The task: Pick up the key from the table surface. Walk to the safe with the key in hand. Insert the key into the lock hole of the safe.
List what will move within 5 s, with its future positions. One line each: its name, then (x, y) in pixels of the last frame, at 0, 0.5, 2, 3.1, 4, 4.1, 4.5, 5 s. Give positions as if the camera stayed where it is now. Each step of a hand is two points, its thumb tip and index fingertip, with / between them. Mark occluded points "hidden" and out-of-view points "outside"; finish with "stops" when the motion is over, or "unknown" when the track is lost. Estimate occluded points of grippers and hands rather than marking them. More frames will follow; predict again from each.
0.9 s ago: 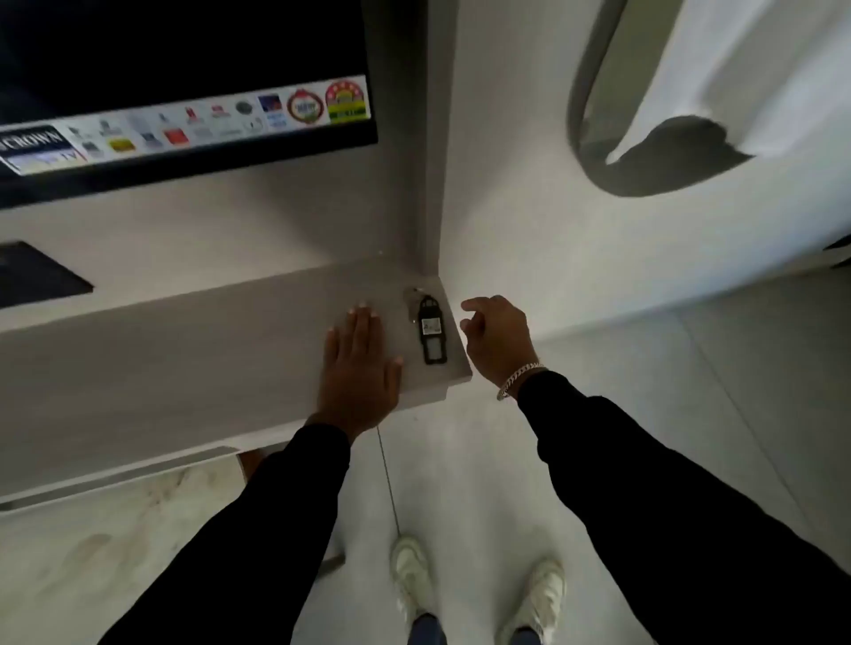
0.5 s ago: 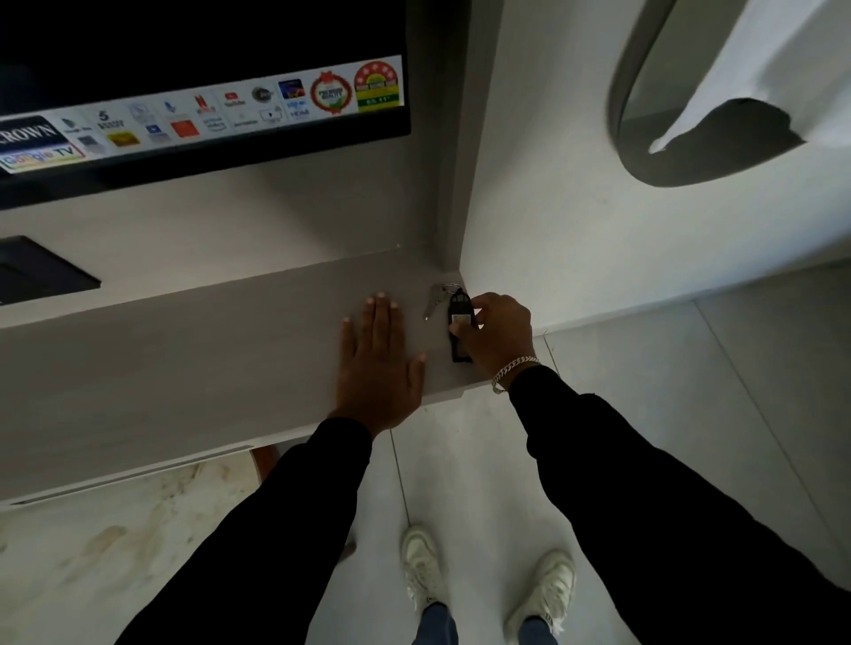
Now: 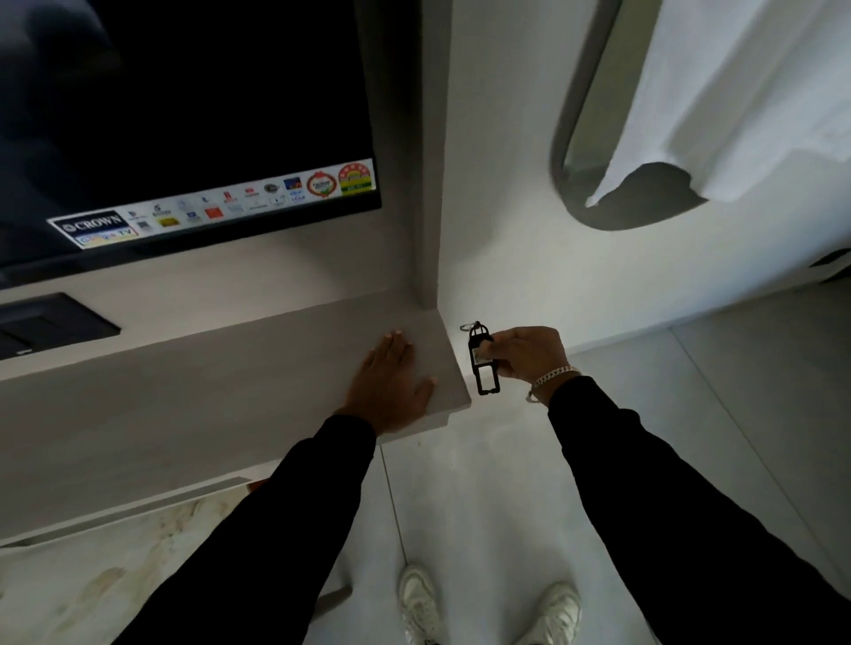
key with black plastic tag: (483, 356) (721, 357) outside outside outside outside outside outside
left hand: (431, 379)/(408, 340) (636, 330)/(622, 282) outside outside outside outside outside outside
right hand: (482, 348)/(486, 344) (727, 347)/(731, 344) outside outside outside outside outside outside

